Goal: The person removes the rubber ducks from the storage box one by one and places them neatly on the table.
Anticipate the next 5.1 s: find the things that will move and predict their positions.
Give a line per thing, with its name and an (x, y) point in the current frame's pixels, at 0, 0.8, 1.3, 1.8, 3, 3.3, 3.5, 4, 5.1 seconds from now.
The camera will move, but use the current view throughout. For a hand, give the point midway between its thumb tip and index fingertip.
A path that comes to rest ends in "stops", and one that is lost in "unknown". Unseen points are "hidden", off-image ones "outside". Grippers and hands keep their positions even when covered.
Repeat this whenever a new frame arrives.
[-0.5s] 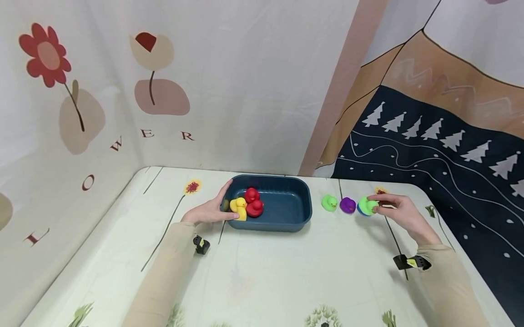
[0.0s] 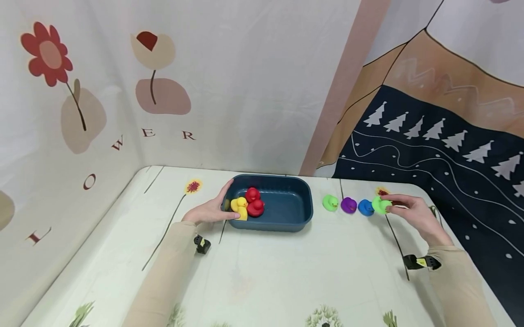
right hand: (378, 202) (380, 205) (381, 204) (385, 201) (349, 197) (332, 198) (321, 198) (295, 198) (258, 187)

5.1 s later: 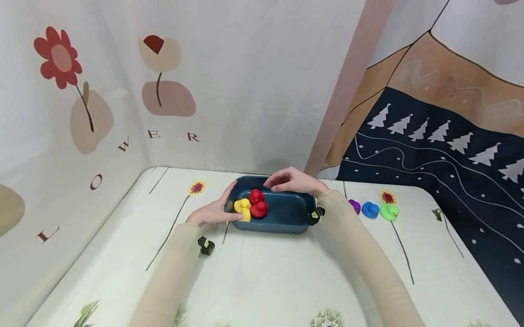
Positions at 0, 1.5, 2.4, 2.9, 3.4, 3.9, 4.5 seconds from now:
red rubber duck: (259, 210) (259, 213) (266, 195) (279, 190) (295, 191) (310, 199) (328, 206)
right hand: (261, 188) (253, 209) (260, 191) (274, 186) (291, 188) (306, 197) (325, 205)

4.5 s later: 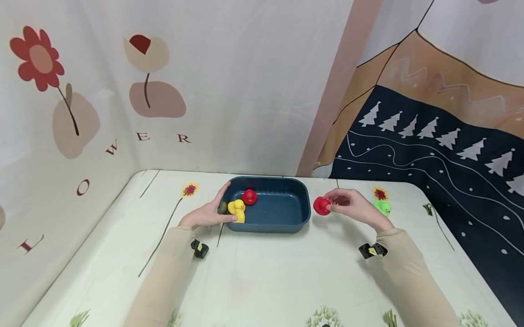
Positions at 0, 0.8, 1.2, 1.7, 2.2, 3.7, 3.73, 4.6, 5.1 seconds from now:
red rubber duck: (322, 205) (332, 217) stops
right hand: (319, 204) (331, 216) (331, 219) (328, 212) (309, 207) (255, 185) (254, 184) (246, 186) (242, 194)

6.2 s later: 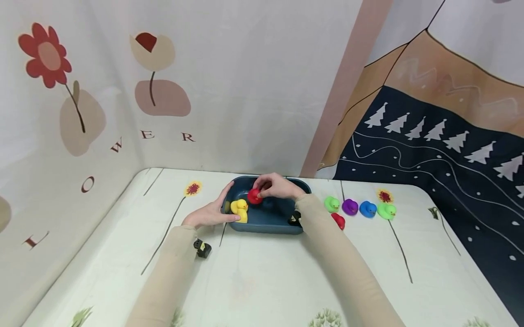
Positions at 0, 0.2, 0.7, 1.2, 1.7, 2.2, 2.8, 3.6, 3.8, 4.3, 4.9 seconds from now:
red rubber duck: (255, 196) (258, 193) (262, 186) (272, 189) (282, 191) (298, 201) (334, 208) (357, 221) (358, 224) stops
right hand: (248, 193) (252, 189) (257, 183) (267, 187) (278, 188) (294, 199) (329, 206) (354, 220) (354, 222) (354, 223) (353, 219)

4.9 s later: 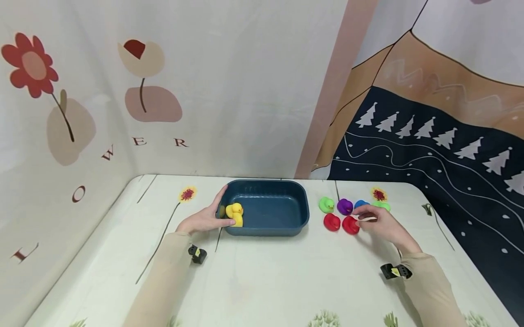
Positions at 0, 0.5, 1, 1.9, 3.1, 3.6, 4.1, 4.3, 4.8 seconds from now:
yellow rubber duck: (237, 221) (237, 221) (237, 221) (237, 221) (237, 221) (239, 221) (240, 221) (243, 219) (255, 212)
right hand: (347, 219) (333, 212) (308, 211) (269, 217) (229, 220) (229, 222) (229, 220) (231, 216) (245, 208)

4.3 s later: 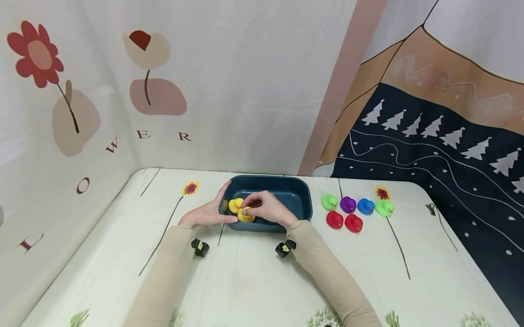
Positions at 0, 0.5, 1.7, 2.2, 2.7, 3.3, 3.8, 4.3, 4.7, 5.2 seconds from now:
yellow rubber duck: (246, 214) (258, 208) (303, 205) (319, 207) (336, 210) (351, 211) (361, 215) (371, 218) (372, 223) (372, 225)
right hand: (235, 212) (248, 204) (297, 197) (313, 201) (331, 204) (345, 206) (357, 210) (367, 213) (368, 219) (367, 221)

